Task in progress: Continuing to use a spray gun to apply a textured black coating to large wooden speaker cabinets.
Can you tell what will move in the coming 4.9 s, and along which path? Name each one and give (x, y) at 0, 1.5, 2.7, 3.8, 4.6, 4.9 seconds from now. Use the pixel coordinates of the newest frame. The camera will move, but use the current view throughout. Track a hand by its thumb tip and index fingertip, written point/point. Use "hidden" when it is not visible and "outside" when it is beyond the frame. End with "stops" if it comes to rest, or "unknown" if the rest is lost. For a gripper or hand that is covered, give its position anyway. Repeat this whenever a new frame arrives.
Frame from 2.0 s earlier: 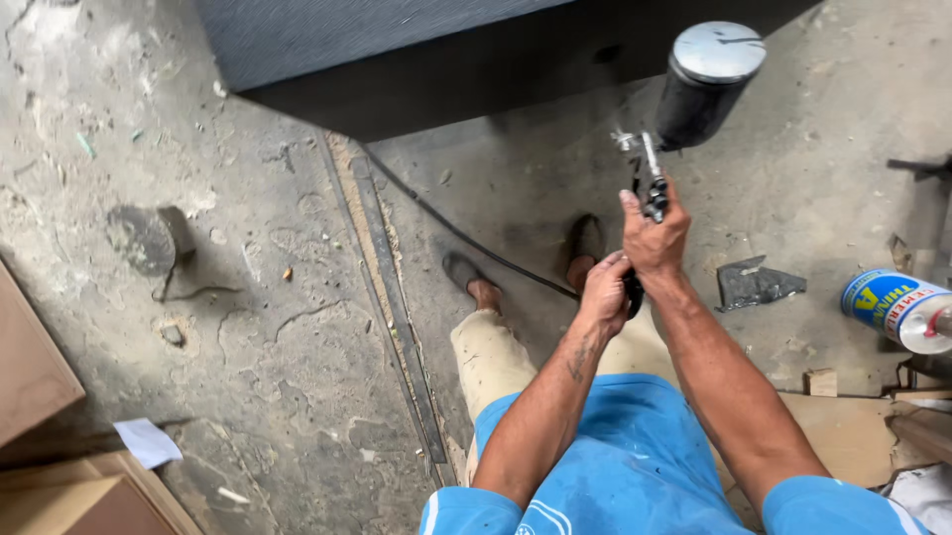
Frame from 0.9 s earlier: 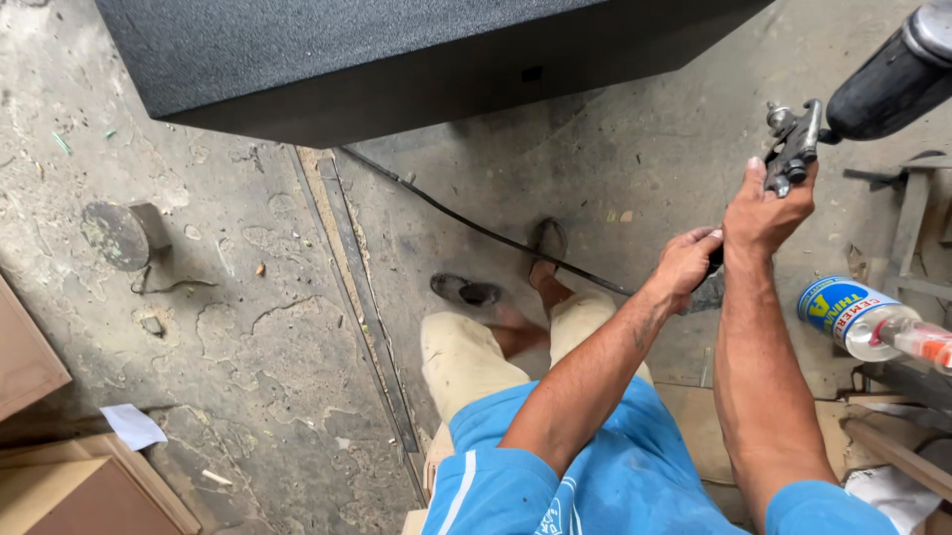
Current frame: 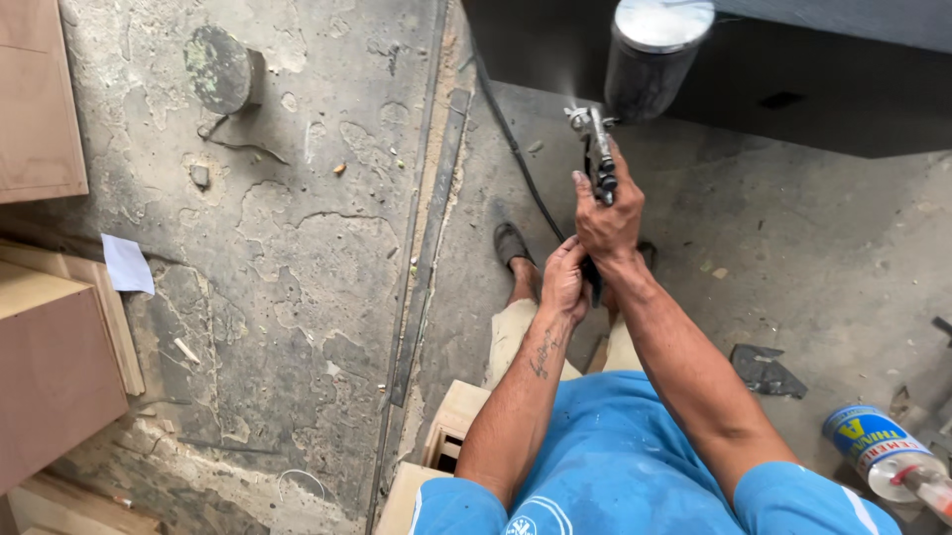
metal spray gun with paint cup: (599, 134) outside (678, 144) (892, 159) outside outside
black air hose: (521, 163) (691, 255) (546, 182) (592, 207) (811, 245) (700, 219)
left hand: (596, 244)/(597, 239) (883, 344)/(887, 341) (643, 265)/(648, 255) (761, 290)/(771, 279) outside outside
right hand: (579, 184)/(608, 151) outside (643, 194)/(685, 160) (821, 200)/(883, 177) outside outside

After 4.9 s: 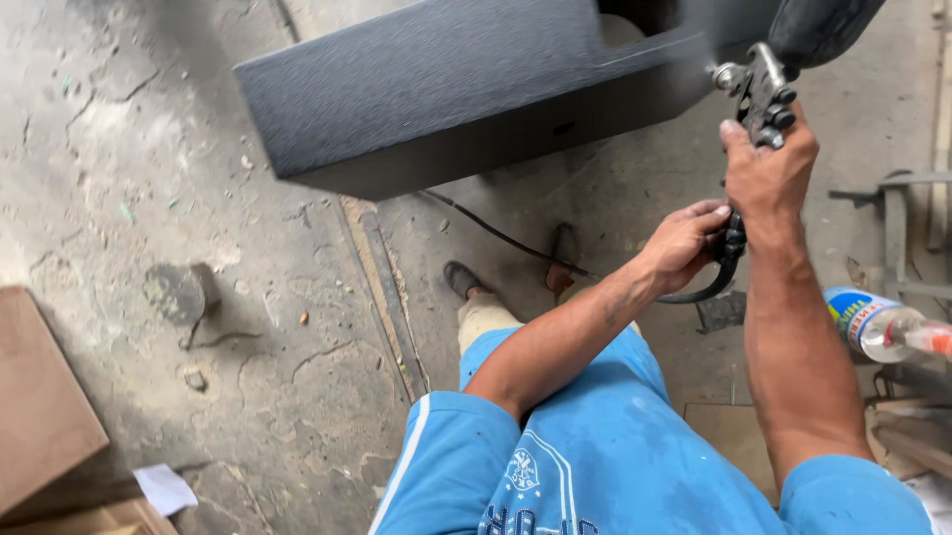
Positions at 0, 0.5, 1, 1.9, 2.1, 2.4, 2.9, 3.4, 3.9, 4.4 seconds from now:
metal spray gun with paint cup: (765, 82) (443, 152) (271, 186) (734, 68) (854, 41) outside (647, 42) (316, 127) (307, 98) outside
black air hose: (535, 254) (417, 263) (315, 229) (514, 232) (571, 225) (608, 210) (486, 225) (361, 219) (366, 209) (480, 198)
left hand: (733, 217)/(741, 216) (514, 257)/(520, 245) (385, 266)/(387, 257) (698, 210)/(705, 212) (774, 190)/(783, 191) (848, 142)/(857, 142) (651, 190)/(658, 186) (427, 231)/(427, 219) (427, 212)/(425, 203) (639, 158)/(641, 158)
right hand: (732, 129)/(752, 103) (446, 198)/(450, 164) (287, 230)/(278, 188) (699, 118)/(721, 104) (805, 85)/(836, 61) (877, 39)/(925, 13) (624, 97)/(644, 78) (329, 178)/(324, 132) (322, 151)/(318, 102) (609, 56)/(632, 34)

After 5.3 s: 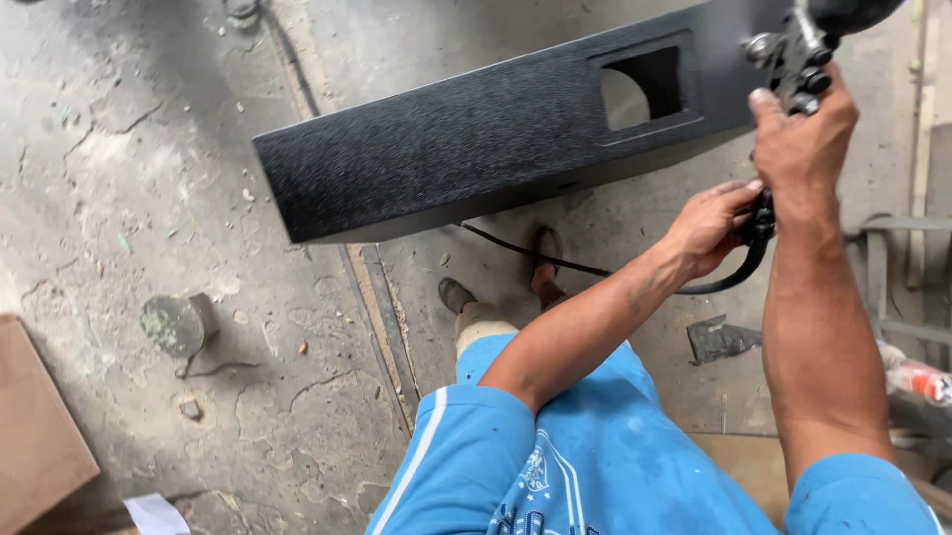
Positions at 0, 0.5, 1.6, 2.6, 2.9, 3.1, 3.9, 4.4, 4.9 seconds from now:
metal spray gun with paint cup: (800, 52) (414, 131) (786, 119) (808, 165) (761, 152) (753, 147) outside (869, 26) (772, 42)
black air hose: (565, 265) (410, 284) (530, 303) (691, 237) (680, 221) (680, 221) (759, 202) (754, 163) (718, 161)
left hand: (766, 189)/(771, 190) (490, 232)/(494, 228) (729, 244)/(732, 246) (820, 243)/(812, 242) (771, 217)/(768, 217) (762, 209)/(759, 209) (912, 220)/(893, 210) (835, 138)/(819, 137) (766, 123)/(768, 122)
right hand: (763, 98)/(785, 69) (415, 175)/(424, 158) (741, 161)/(764, 134) (792, 196)/(797, 199) (755, 178)/(758, 168) (748, 172)/(753, 160) outside (853, 54)/(851, 61) (763, 64)/(762, 59)

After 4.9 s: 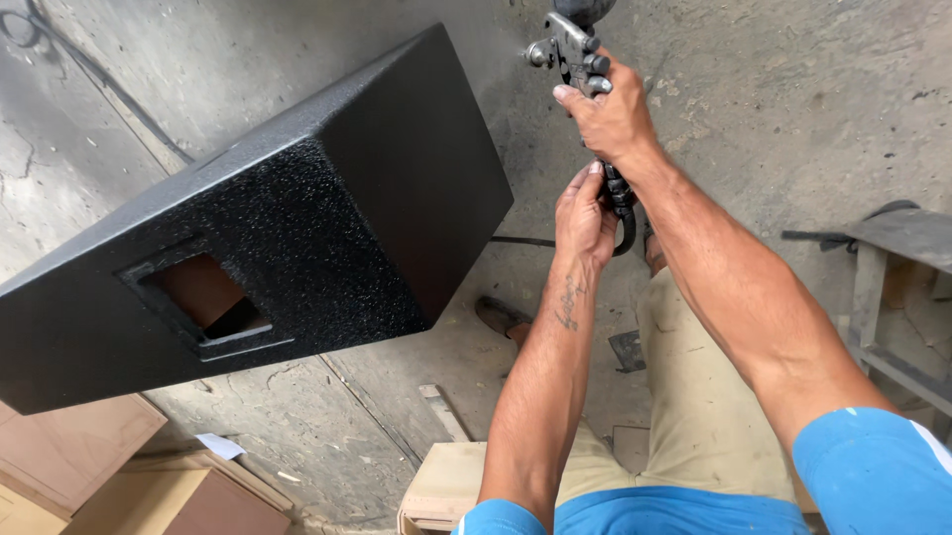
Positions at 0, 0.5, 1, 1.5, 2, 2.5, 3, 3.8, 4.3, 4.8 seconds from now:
metal spray gun with paint cup: (576, 48) (599, 120) (673, 317) (618, 203) (596, 188) (656, 332) (366, 534) (29, 527) outside outside
black air hose: (524, 241) (520, 276) (496, 352) (520, 300) (518, 285) (461, 349) (315, 481) outside outside outside
left hand: (601, 171)/(609, 165) (627, 243)/(630, 238) (658, 382)/(657, 366) (633, 310)/(636, 304) (612, 273)/(615, 267) (645, 409)/(649, 391) outside/(449, 531) outside/(157, 534) (50, 519)/(61, 511) outside
right hand: (561, 95)/(568, 78) (587, 169)/(603, 169) (618, 377)/(634, 370) (607, 253)/(621, 255) (582, 224)/(599, 194) (611, 386)/(619, 370) outside outside outside outside

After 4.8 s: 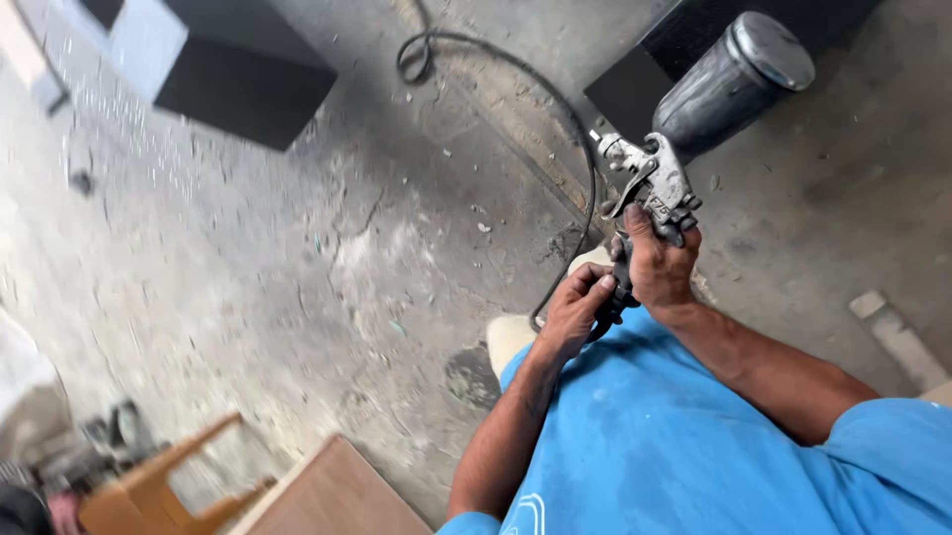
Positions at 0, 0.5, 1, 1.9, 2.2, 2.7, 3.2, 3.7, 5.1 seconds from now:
metal spray gun with paint cup: (665, 171) (696, 266) (670, 265) (641, 261) (635, 258) (602, 258) (581, 257) (579, 236) (531, 235)
black air hose: (573, 119) (556, 85) (602, 120) (624, 153) (617, 147) (610, 114) (600, 103) (596, 122) (584, 100)
left hand: (613, 284)/(620, 285) (569, 275)/(570, 279) (565, 267)/(566, 267) (566, 255)/(564, 256) (566, 251)/(564, 251) (522, 236)/(522, 234) (488, 214)/(489, 212) (511, 203)/(510, 205) (450, 188)/(451, 190)
right hand: (630, 214)/(632, 235) (650, 264)/(654, 299) (636, 251)/(637, 261) (620, 252)/(618, 257) (620, 247)/(623, 253) (578, 243)/(576, 252) (552, 223)/(546, 227) (559, 222)/(556, 227) (506, 206)/(506, 210)

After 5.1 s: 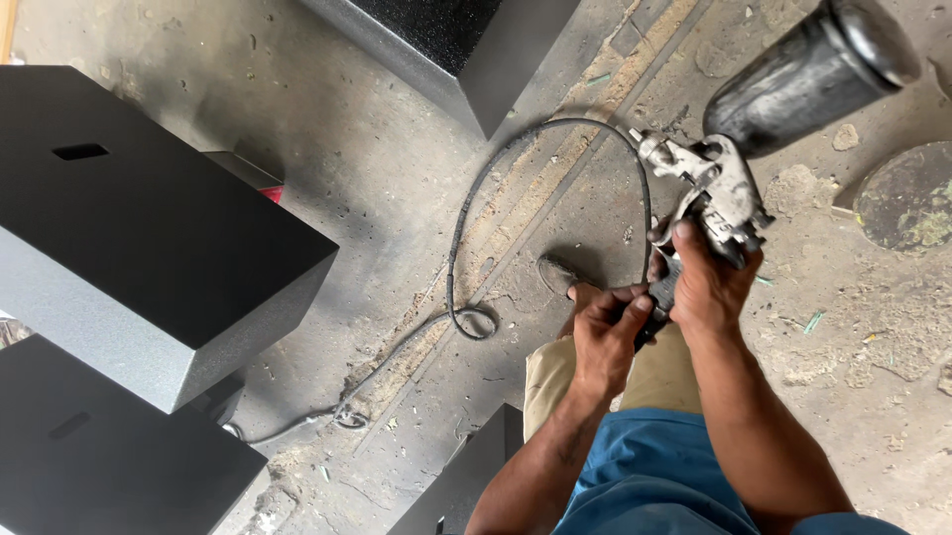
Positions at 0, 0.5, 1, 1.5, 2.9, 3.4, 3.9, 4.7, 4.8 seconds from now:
metal spray gun with paint cup: (729, 178) (667, 170) (626, 163) (617, 167) (596, 212) (557, 222) (562, 250) (516, 277) (501, 287)
black air hose: (506, 146) (508, 133) (503, 142) (497, 147) (493, 145) (495, 152) (472, 180) (419, 161) (412, 152)
left hand: (649, 307)/(648, 305) (613, 282)/(615, 287) (588, 252)/(592, 253) (583, 257)/(587, 262) (546, 296)/(550, 300) (511, 287)/(515, 289) (493, 332)/(498, 330) (417, 339)/(426, 338) (401, 333)/(411, 332)
right hand: (680, 227)/(683, 224) (632, 212)/(633, 221) (607, 186)/(612, 188) (601, 187)/(609, 192) (578, 238)/(597, 254) (536, 233)/(546, 234) (537, 275)/(546, 280) (479, 286)/(520, 320) (463, 298)/(481, 318)

